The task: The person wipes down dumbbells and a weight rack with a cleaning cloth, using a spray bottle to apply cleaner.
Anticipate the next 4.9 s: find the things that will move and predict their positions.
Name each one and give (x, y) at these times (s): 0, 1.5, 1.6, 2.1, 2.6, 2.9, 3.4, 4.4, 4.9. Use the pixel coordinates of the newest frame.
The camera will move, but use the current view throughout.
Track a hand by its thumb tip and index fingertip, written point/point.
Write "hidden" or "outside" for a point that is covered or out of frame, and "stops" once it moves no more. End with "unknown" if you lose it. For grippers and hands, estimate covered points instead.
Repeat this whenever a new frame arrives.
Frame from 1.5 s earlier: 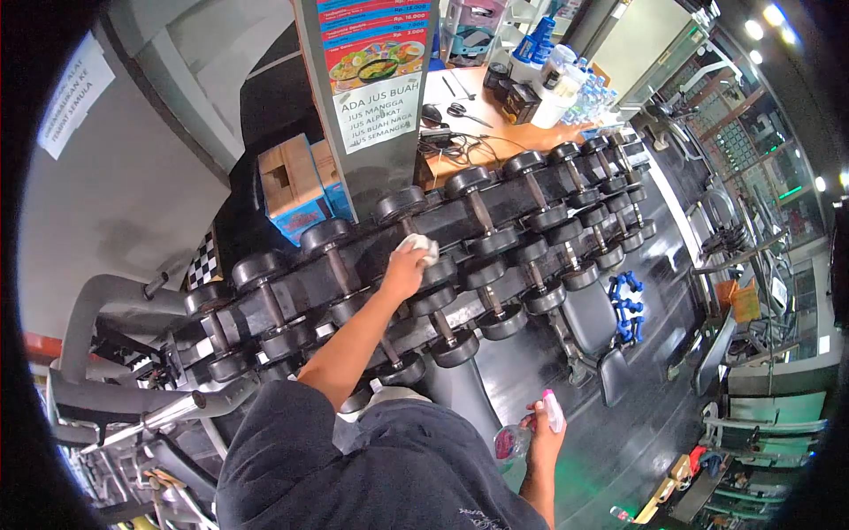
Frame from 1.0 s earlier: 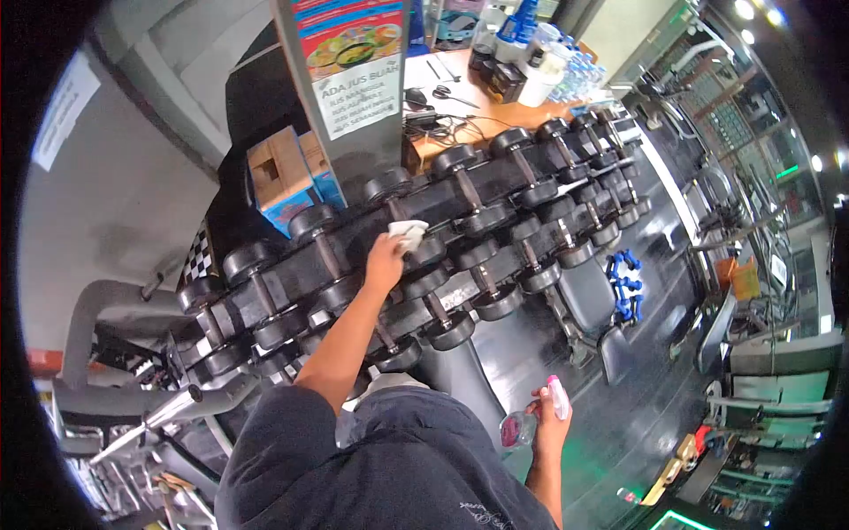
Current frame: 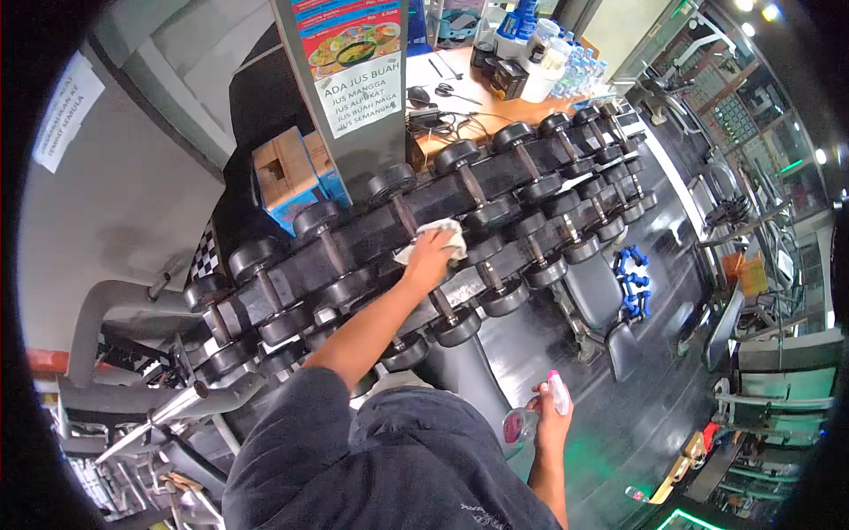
white cleaning cloth: (443, 240) (433, 262) (447, 258) (425, 290) (409, 171) (360, 183) (390, 172) (365, 177) (388, 159)
clear spray bottle with pink nozzle: (537, 412) (536, 386) (535, 388) (527, 380) (487, 350) (481, 341) (484, 334) stops
left hand: (446, 256)/(454, 251) (430, 285)/(433, 276) (444, 275)/(447, 264) (428, 292)/(433, 285) (402, 183)/(412, 172) (370, 192)/(356, 189) (419, 177)/(424, 170) (371, 168)/(367, 172) (386, 163)/(384, 162)
right hand: (546, 385)/(543, 382) (538, 363)/(537, 365) (535, 365)/(533, 366) (527, 356)/(524, 359) (480, 323)/(479, 328) (472, 317)/(472, 323) (477, 309)/(478, 316) (487, 307)/(487, 312) (488, 307)/(489, 315)

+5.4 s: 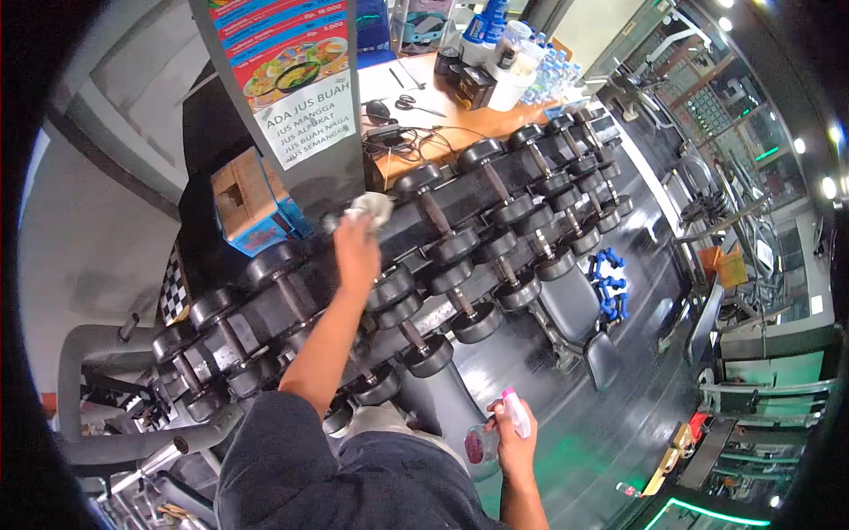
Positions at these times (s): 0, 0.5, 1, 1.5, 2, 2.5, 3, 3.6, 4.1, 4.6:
white cleaning cloth: (370, 209) (474, 232) (469, 220) (445, 242) (452, 278) (463, 256) (446, 195) (444, 204) (417, 162) (400, 190)
clear spray bottle with pink nozzle: (497, 431) (518, 446) (517, 439) (511, 437) (505, 441) (520, 446) (516, 439) (493, 429) (488, 424) (493, 431)
left hand: (371, 232)/(370, 216) (485, 243)/(487, 239) (492, 231)/(489, 227) (451, 263)/(442, 245) (443, 264)/(450, 262) (450, 253)/(455, 242) (436, 207)/(443, 199) (438, 217)/(447, 212) (410, 177)/(415, 161) (403, 194)/(395, 180)
right hand: (498, 405)/(497, 407) (521, 425)/(518, 426) (522, 416)/(519, 419) (515, 414)/(514, 413) (511, 418)/(508, 417) (527, 424)/(524, 421) (524, 416)/(521, 417) (499, 405)/(497, 404) (495, 400)/(493, 402) (501, 408)/(499, 410)

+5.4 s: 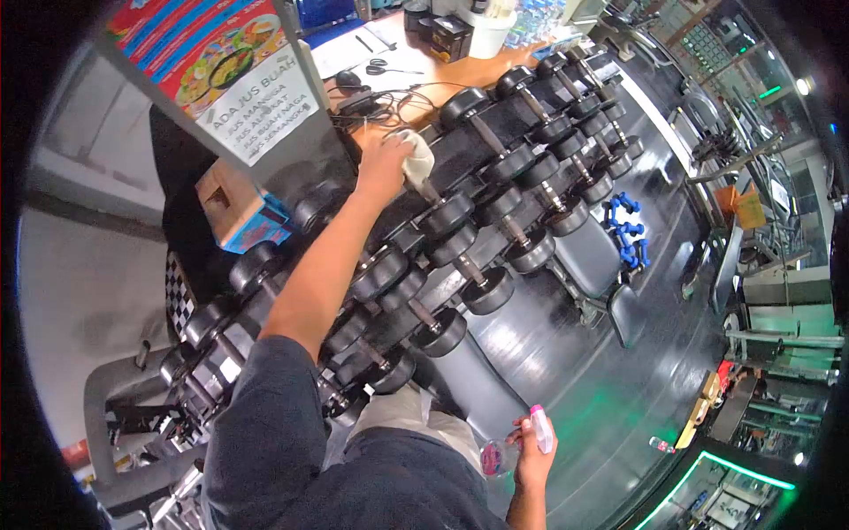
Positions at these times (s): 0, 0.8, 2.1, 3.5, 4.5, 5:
white cleaning cloth: (415, 156) (391, 476) outside (283, 417) (286, 419) (265, 413)
clear spray bottle with pink nozzle: (517, 445) (542, 494) outside (360, 471) stops
left hand: (400, 162)/(410, 152) (393, 485)/(390, 473) outside (283, 427)/(281, 420) (290, 433)/(288, 425) (269, 424)/(263, 416)
right hand: (528, 419)/(525, 417) (538, 480)/(535, 473) outside (351, 464)/(354, 464) stops

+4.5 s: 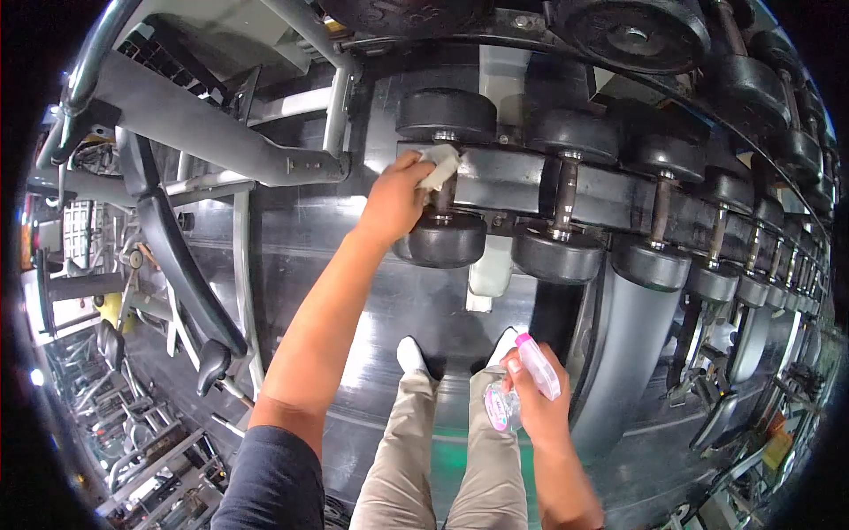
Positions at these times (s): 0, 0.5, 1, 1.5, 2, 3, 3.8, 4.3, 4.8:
white cleaning cloth: (439, 164) (447, 100) (395, 117) (400, 138) (466, 123) (467, 150) (437, 202) (387, 222) (388, 232)
clear spray bottle with pink nozzle: (517, 390) (525, 385) (532, 386) (534, 381) (526, 380) (543, 399) (536, 405) (528, 410) (511, 420)
left hand: (412, 194)/(430, 177) (419, 130)/(438, 100) (390, 129)/(392, 101) (389, 134)/(384, 116) (501, 163)/(510, 155) (451, 183)/(473, 167) (399, 227)/(434, 216) (382, 233)/(387, 219) (377, 240)/(378, 220)
right hand: (511, 364)/(510, 355) (522, 353)/(519, 356) (529, 358)/(526, 350) (533, 352)/(529, 356) (524, 349)/(520, 352) (542, 373)/(538, 375) (536, 379)/(532, 378) (529, 385)/(526, 382) (511, 399)/(509, 395)

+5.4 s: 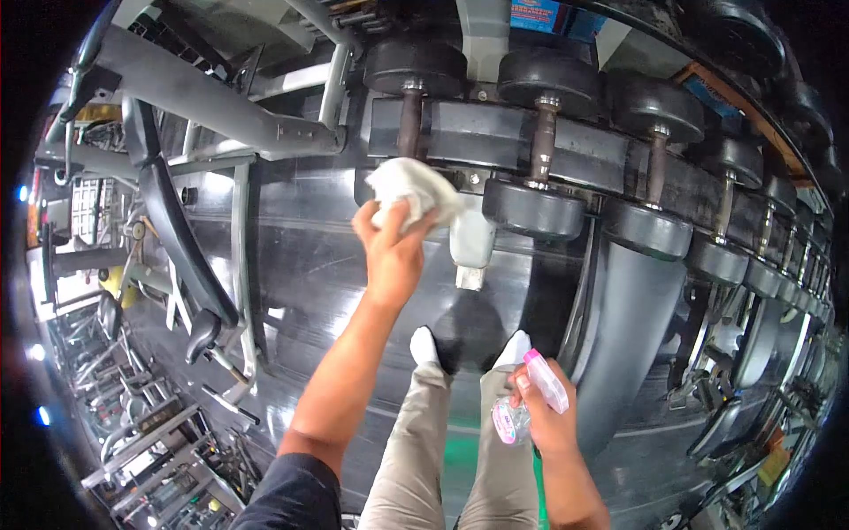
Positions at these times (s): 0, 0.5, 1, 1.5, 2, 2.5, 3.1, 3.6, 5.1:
white cleaning cloth: (411, 192) (454, 209) (374, 178) (486, 183) (512, 211) (540, 260) (409, 229) (428, 242) (565, 170)
clear spray bottle with pink nozzle: (525, 403) (516, 407) (537, 403) (540, 407) (544, 413) (553, 412) (564, 411) (554, 408) (576, 409)
left hand: (407, 237)/(435, 212) (432, 242)/(454, 225) (372, 213)/(375, 182) (475, 219)/(480, 184) (487, 242)/(495, 208) (508, 238)/(516, 225) (387, 229)/(397, 215) (410, 233)/(417, 220) (554, 182)/(558, 154)
right hand: (522, 375)/(521, 373) (514, 380)/(513, 383) (536, 379)/(533, 369) (538, 383)/(537, 378) (544, 388)/(540, 387) (555, 391)/(551, 382) (568, 387)/(563, 386) (557, 384)/(553, 383) (584, 383)/(575, 385)

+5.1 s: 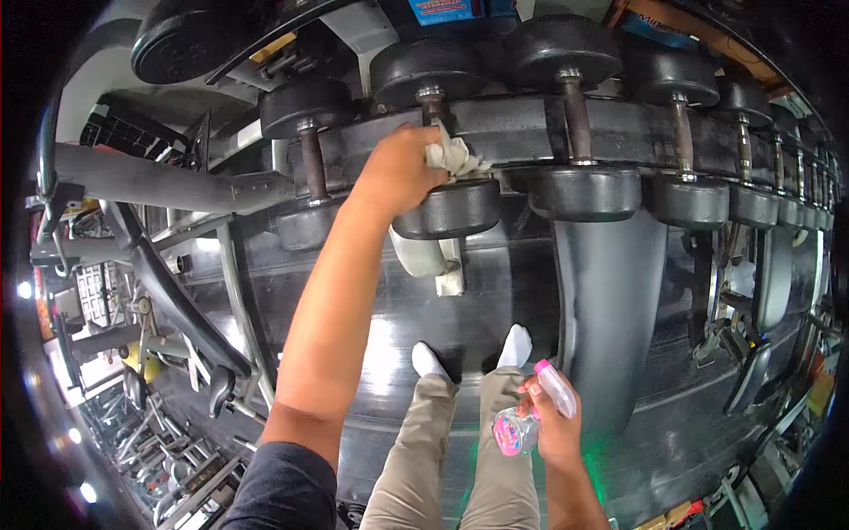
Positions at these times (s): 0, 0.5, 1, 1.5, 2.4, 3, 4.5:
white cleaning cloth: (454, 158) (385, 110) (358, 67) (474, 43) (410, 395) outside (602, 120)
clear spray bottle with pink nozzle: (532, 413) (536, 411) (544, 403) (534, 399) outside hidden (656, 351)
left hand: (445, 174)/(442, 144) (384, 121)/(350, 96) (371, 69)/(353, 53) (485, 83)/(503, 75) (362, 394)/(356, 340) unknown
right hand: (535, 384)/(529, 387) (537, 381)/(532, 382) (545, 375)/(542, 376) (533, 371)/(531, 372) outside unknown

